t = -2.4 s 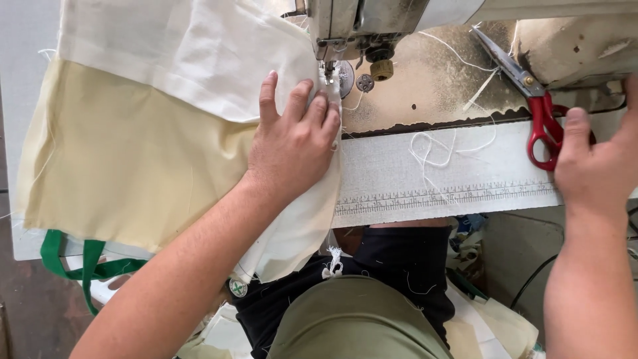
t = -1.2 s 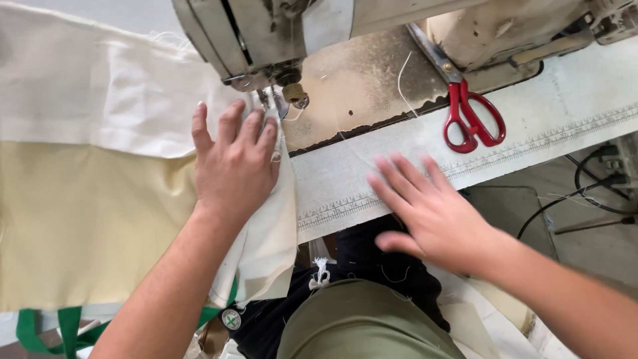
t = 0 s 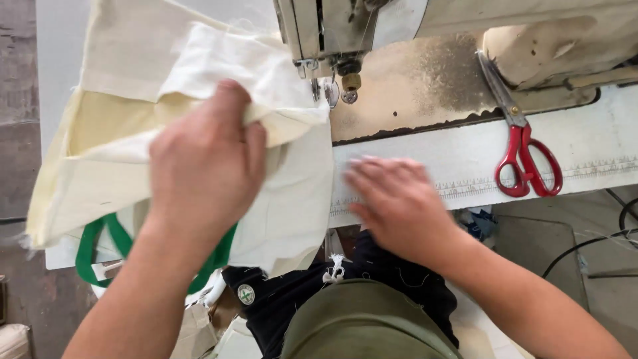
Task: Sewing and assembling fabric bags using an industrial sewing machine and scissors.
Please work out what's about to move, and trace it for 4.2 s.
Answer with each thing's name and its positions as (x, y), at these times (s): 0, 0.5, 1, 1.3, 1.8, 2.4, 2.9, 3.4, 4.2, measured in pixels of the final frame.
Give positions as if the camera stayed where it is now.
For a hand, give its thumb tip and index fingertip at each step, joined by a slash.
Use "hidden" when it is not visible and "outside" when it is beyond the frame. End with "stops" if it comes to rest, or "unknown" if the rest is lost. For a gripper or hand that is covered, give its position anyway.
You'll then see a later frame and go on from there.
cream and white bag with green handles: (179, 130) (181, 133) (194, 142) (194, 146) (189, 137) (187, 139) (218, 164) (187, 155) (203, 150)
left hand: (243, 116)/(240, 113) (294, 183)/(315, 157) (316, 204)/(317, 185) (321, 153)/(316, 137) (309, 159)/(322, 128) (258, 114)/(268, 70) (108, 207)/(105, 198) (25, 99)/(18, 114) (292, 248)/(296, 251)
right hand: (355, 201)/(350, 170) (317, 205)/(323, 167) (317, 205)/(340, 191) (325, 203)/(336, 187) (319, 200)/(327, 183) (323, 189)/(326, 162) (313, 257)/(317, 237) (308, 247)/(313, 246) (308, 258)/(303, 245)

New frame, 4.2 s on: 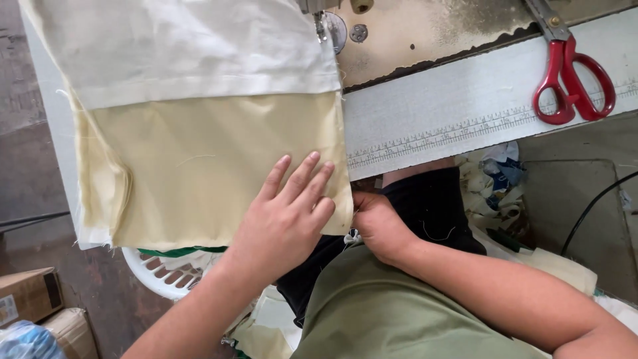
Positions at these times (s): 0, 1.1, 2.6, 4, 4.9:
cream and white bag with green handles: (209, 115) (204, 110) (187, 94) (204, 89) (208, 93)
left hand: (315, 206)/(319, 209) (331, 126)/(330, 99) (274, 107)/(292, 66) (292, 139)/(323, 97) (351, 160)/(357, 140)
right hand: (332, 218)/(325, 207) (329, 149)/(334, 109) (356, 126)/(358, 112) (356, 163)/(349, 133) (354, 172)/(363, 147)

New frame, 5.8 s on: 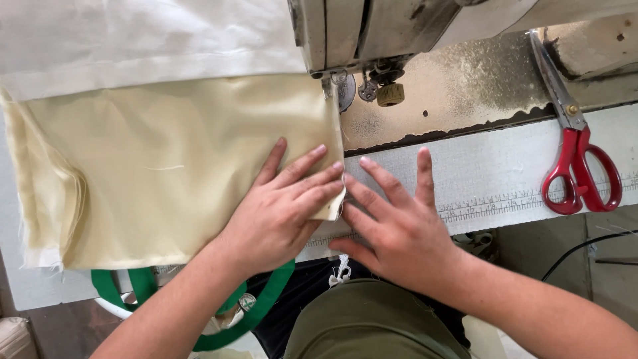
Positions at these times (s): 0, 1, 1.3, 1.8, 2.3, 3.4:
cream and white bag with green handles: (179, 125) (182, 139) (181, 135) (173, 103) (170, 102) (165, 89)
left hand: (325, 215)/(344, 182) (343, 210)/(345, 197) (341, 212)/(346, 202) (339, 178)/(346, 162) (329, 150)/(326, 157) (321, 166)/(330, 150)
right hand: (324, 244)/(348, 214) (375, 212)/(362, 208) (381, 219)/(357, 213) (372, 176)/(356, 171) (368, 161)/(349, 158) (378, 151)/(340, 148)

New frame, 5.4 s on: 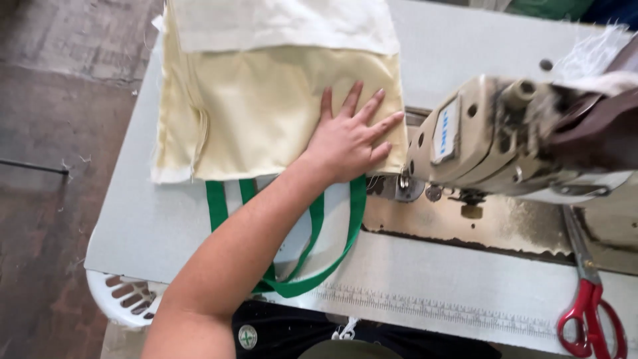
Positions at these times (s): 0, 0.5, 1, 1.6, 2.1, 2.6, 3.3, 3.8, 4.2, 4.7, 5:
cream and white bag with green handles: (279, 85) (138, 168) (122, 245) (129, 250) (133, 246) (108, 354) outside outside outside outside outside
red-handled scissors: (588, 281) (588, 281) (579, 274) (302, 319) (531, 271) (509, 262) stops
left hand: (388, 147)/(401, 116) (270, 108)/(241, 82) (273, 195)/(243, 164) (275, 190)/(238, 174) (215, 303)/(218, 259) outside outside outside outside outside outside

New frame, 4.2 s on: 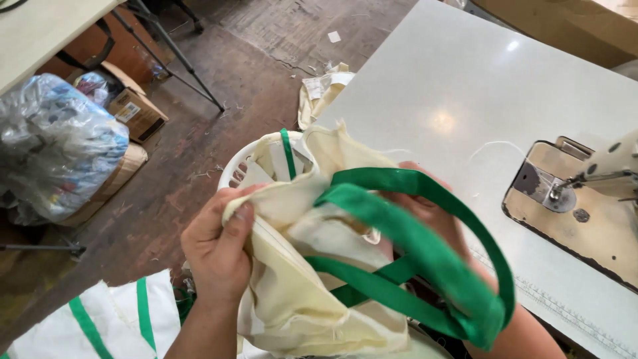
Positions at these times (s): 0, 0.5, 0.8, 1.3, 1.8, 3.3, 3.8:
cream and white bag with green handles: (309, 249) (147, 219) (203, 151) (327, 25) hidden hidden hidden
left hand: (246, 205)/(256, 190) outside/(2, 199) (191, 66)/(188, 78) outside (300, 144)/(297, 135) (310, 270)/(304, 272) (400, 263)/(397, 256)
right hand: (384, 183)/(380, 187) (355, 138)/(355, 121) (375, 228)/(380, 184) (378, 226)/(378, 181) (459, 147)/(489, 128) outside/(630, 345) outside

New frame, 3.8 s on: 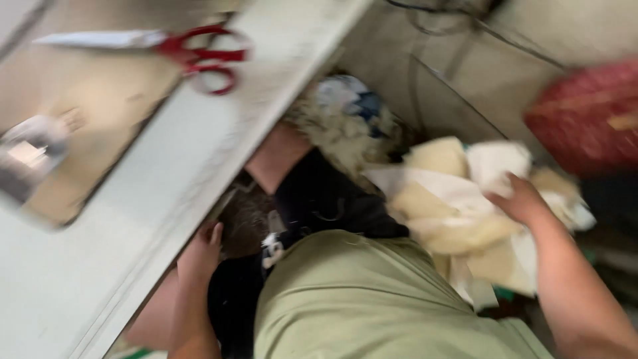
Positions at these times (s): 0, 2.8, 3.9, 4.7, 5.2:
cream fabric strip: hidden outside (52, 168) (100, 174) (128, 180)
left hand: (220, 228)/(216, 223) (94, 342)/(35, 308) (53, 175)/outside (36, 115)/outside (50, 146)/(34, 129)
right hand: (487, 195)/(509, 175) outside (180, 257)/(137, 221) (184, 268)/(133, 224) (236, 227)/(232, 187)

